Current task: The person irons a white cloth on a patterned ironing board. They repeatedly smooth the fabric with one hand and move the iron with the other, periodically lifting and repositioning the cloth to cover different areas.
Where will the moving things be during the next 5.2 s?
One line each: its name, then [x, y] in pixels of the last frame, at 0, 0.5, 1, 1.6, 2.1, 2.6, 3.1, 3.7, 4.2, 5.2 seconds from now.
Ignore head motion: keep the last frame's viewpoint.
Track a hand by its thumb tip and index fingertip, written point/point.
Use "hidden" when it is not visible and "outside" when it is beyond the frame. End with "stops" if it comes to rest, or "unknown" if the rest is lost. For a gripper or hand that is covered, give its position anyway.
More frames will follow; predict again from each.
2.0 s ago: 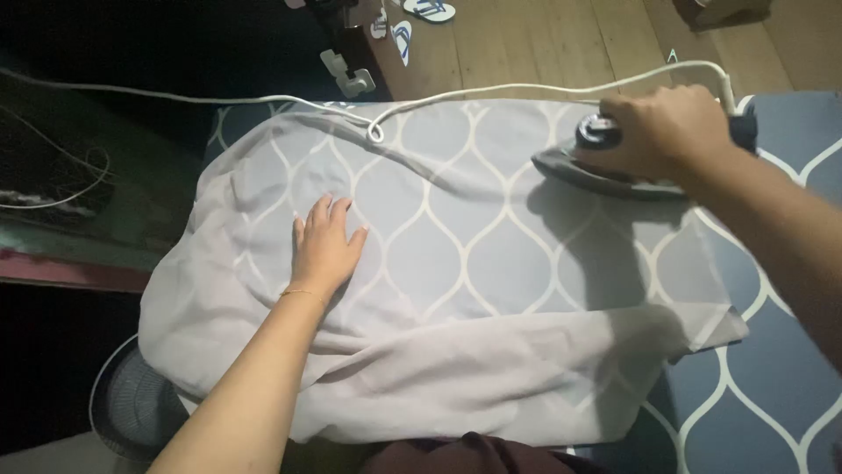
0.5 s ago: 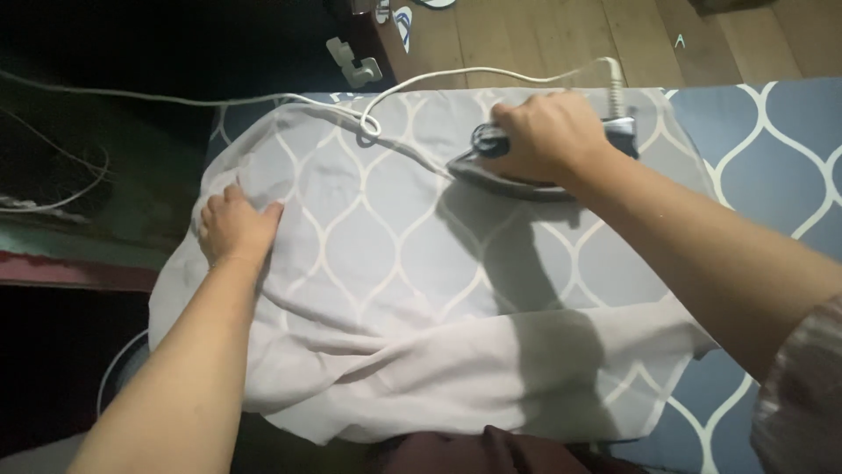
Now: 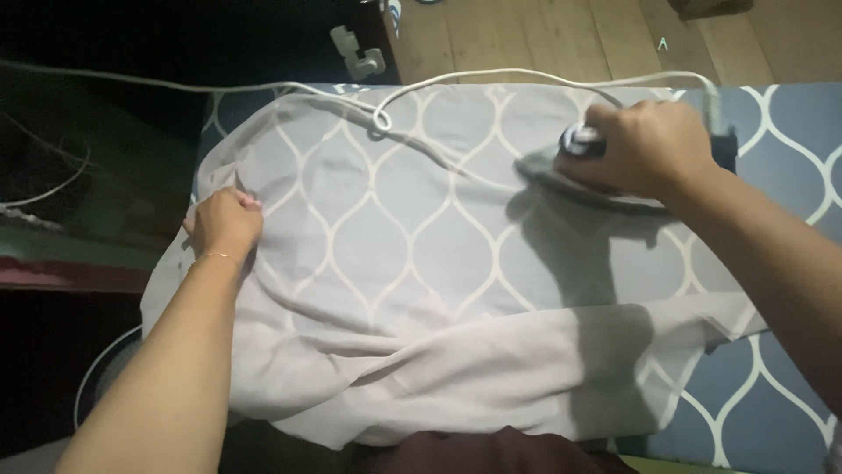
sheer white cloth: [434, 263] [433, 260] [457, 258] [447, 257] [429, 243] [445, 248] [448, 252] [420, 251] [439, 242] [470, 264]
black corded clothes iron: [621, 169] [599, 162] [530, 157] [614, 179] [680, 199] [729, 155] [789, 133] [788, 123] stops
left hand: [253, 206]/[258, 207] [242, 185]/[237, 182] [245, 184]/[238, 182] [293, 199]/[272, 168] [498, 289]/[492, 274] [468, 254]/[462, 247] [493, 323]/[485, 299] [439, 367]/[416, 349] [292, 242]/[288, 250] [342, 141]/[332, 109]
right hand: [560, 164]/[611, 137] [537, 144]/[593, 129] [483, 170]/[506, 130] [559, 177]/[607, 149] [639, 182]/[697, 184] [688, 133]/[745, 125] [749, 122]/[823, 74] [657, 214]/[671, 237] [722, 217]/[724, 234] [603, 115]/[593, 122]

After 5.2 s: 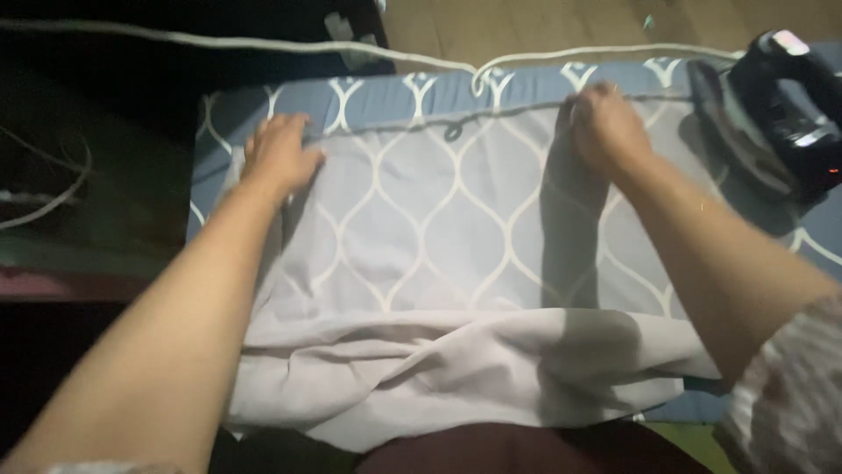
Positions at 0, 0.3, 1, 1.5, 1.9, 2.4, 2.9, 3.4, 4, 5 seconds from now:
sheer white cloth: [460, 270] [463, 258] [447, 287] [448, 295] [435, 287] [417, 295] [416, 296] [423, 296] [433, 302] [449, 279]
black corded clothes iron: [776, 118] [776, 118] [749, 116] [688, 87] [523, 169] [435, 155] [419, 144] [490, 139] [607, 131] [458, 174]
left hand: [321, 153]/[309, 120] [298, 144]/[290, 148] [381, 193]/[370, 160] [358, 197]/[346, 160] [336, 196]/[315, 164] [321, 202]/[301, 166] [313, 204]/[293, 166] [314, 207]/[294, 170] [310, 206]/[294, 172] [257, 176]/[236, 157]
right hand: [584, 111]/[575, 118] [590, 86]/[579, 86] [707, 107]/[787, 75] [644, 74]/[689, 26] [502, 202]/[513, 157] [398, 162]/[446, 144] [370, 153]/[425, 125] [440, 147]/[494, 121] [550, 135]/[603, 114] [424, 194]/[456, 161]

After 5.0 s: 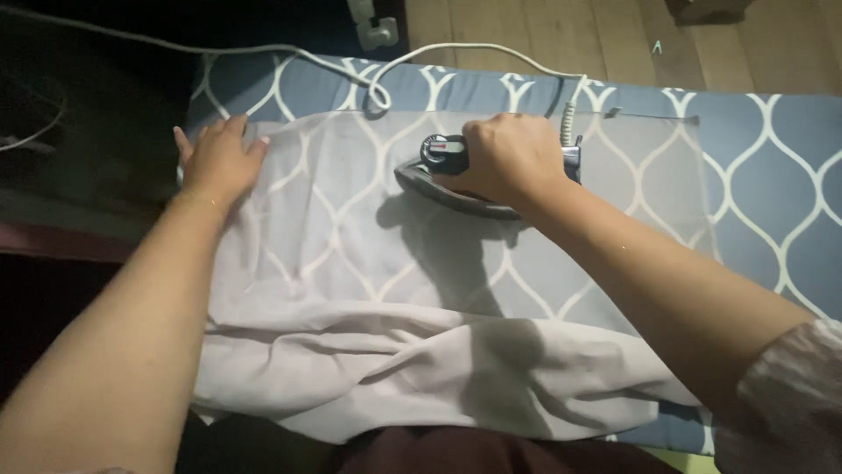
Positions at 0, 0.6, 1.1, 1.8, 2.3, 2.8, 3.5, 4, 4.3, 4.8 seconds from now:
sheer white cloth: [447, 276] [447, 287] [450, 285] [430, 288] [439, 289] [441, 286] [441, 276] [443, 279] [441, 276] [433, 275]
black corded clothes iron: [489, 171] [416, 163] [367, 130] [381, 160] [415, 140] [512, 187] [616, 230] [685, 170] [702, 169] [805, 237]
left hand: [266, 142]/[246, 119] [289, 142]/[269, 112] [267, 119]/[261, 120] [312, 163]/[301, 128] [315, 160]/[301, 125] [313, 169]/[294, 135] [331, 193]/[303, 177] [337, 196]/[302, 179] [339, 198]/[299, 183] [335, 197]/[290, 183]
right hand: [444, 187]/[482, 158] [388, 182]/[436, 146] [336, 137]/[386, 106] [377, 162]/[416, 145] [400, 135]/[439, 112] [490, 189]/[529, 171] [555, 236]/[596, 217] [607, 153]/[661, 165] [611, 155]/[675, 157] [676, 209]/[729, 234]

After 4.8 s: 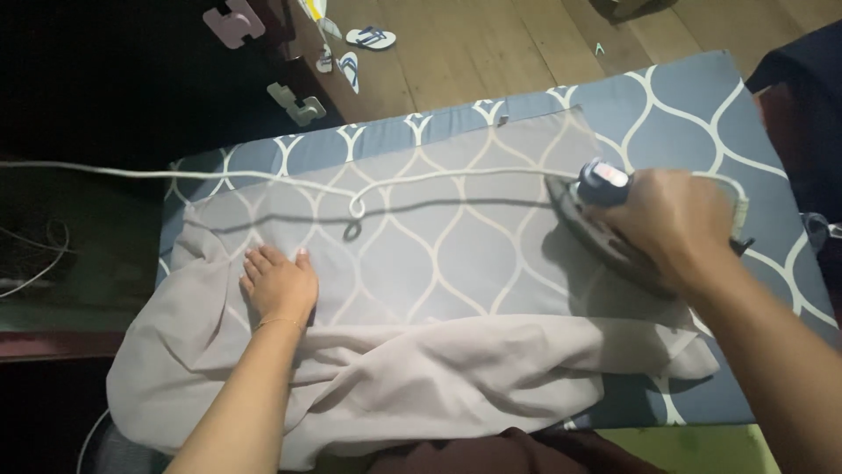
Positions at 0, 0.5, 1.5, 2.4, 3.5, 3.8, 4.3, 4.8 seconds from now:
sheer white cloth: [408, 305] [410, 296] [413, 296] [400, 248] [358, 255] [369, 244] stops
black corded clothes iron: [638, 226] [671, 129] [692, 110] stops
left hand: [299, 254]/[259, 250] [303, 256]/[266, 248] [252, 301]/[212, 304] [143, 127]/[143, 130] [97, 286]/[74, 270] [350, 419]/[348, 341] [296, 280]/[299, 279] [182, 351]/[204, 319]
right hand: [583, 207]/[641, 219] [615, 112]/[683, 95] [606, 233]/[639, 250] [604, 67]/[601, 76] [573, 217]/[578, 215] [484, 293]/[489, 288] [398, 273]/[384, 256] [620, 196]/[576, 158]

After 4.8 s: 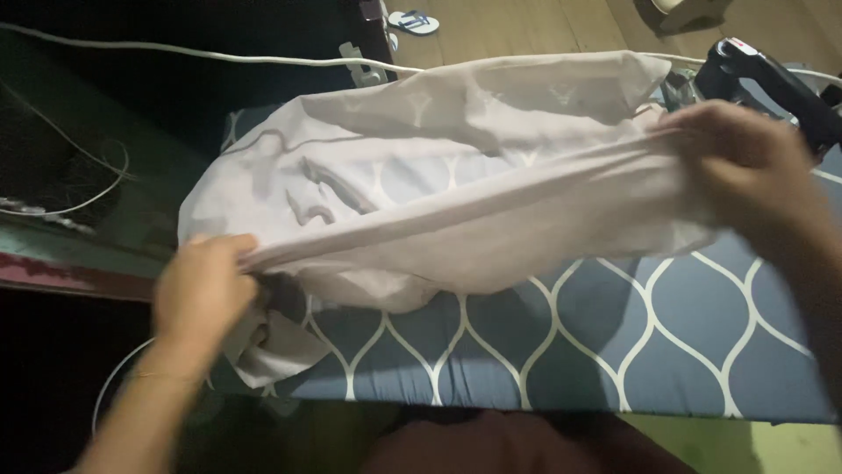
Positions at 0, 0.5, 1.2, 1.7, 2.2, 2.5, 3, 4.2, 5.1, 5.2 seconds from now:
sheer white cloth: [434, 198] [462, 248] [471, 237] [469, 236] [427, 228] [422, 231] [430, 228] [433, 262] [434, 206] [436, 205]
left hand: [234, 283]/[256, 257] [267, 340]/[272, 327] [144, 177]/[143, 194] [230, 299]/[228, 300] [20, 240]/[50, 225] [43, 223]/[36, 236] [249, 267]/[287, 263] [204, 277]/[162, 244] [201, 98]/[184, 78] [232, 114]/[187, 78]
right hand: [700, 174]/[657, 134] [680, 333]/[668, 341] [670, 165]/[669, 185] [460, 268]/[433, 251] [340, 349]/[341, 340] [268, 336]/[291, 337] [276, 282]/[297, 306] [499, 214]/[474, 204] [613, 55]/[620, 52] [601, 60]/[611, 46]

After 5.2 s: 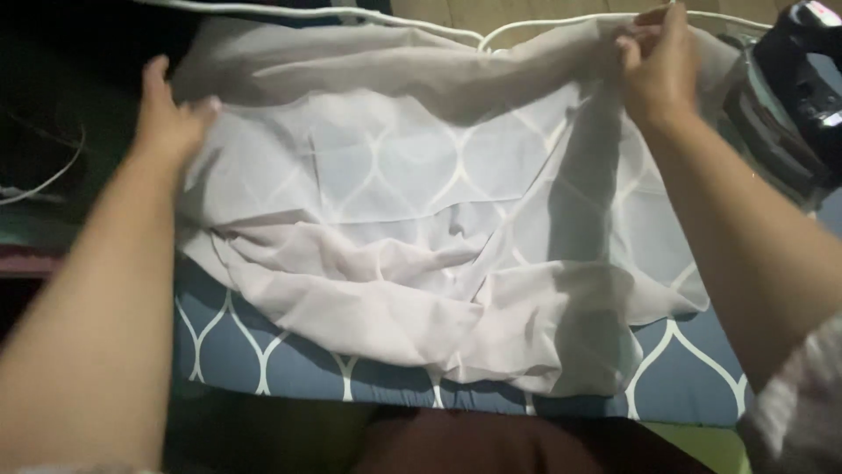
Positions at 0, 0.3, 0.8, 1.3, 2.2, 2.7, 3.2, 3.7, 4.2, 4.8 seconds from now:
sheer white cloth: [441, 198] [444, 202] [456, 211] [434, 200] [446, 235] [459, 242] [455, 244] [431, 251] [429, 251] [414, 265]
black corded clothes iron: [793, 95] [793, 95] [793, 95] [793, 95] [793, 95] [793, 95] [769, 111] [754, 17] [544, 215] [481, 232]
left hand: [217, 100]/[165, 60] [189, 240]/[143, 267] [185, 240]/[182, 233] outside/[8, 270] [138, 408]/[126, 399] [163, 366]/[163, 350] [388, 265]/[385, 246] [353, 249]/[349, 230] [273, 238]/[247, 222] [232, 236]/[226, 240]
right hand: [627, 39]/[640, 23] [706, 172]/[711, 160] [724, 182]/[726, 203] [752, 174]/[757, 195] [753, 270]/[778, 303] [751, 248]/[780, 253] [773, 73]/[811, 78] outside [512, 218]/[547, 198] [448, 236]/[483, 217]

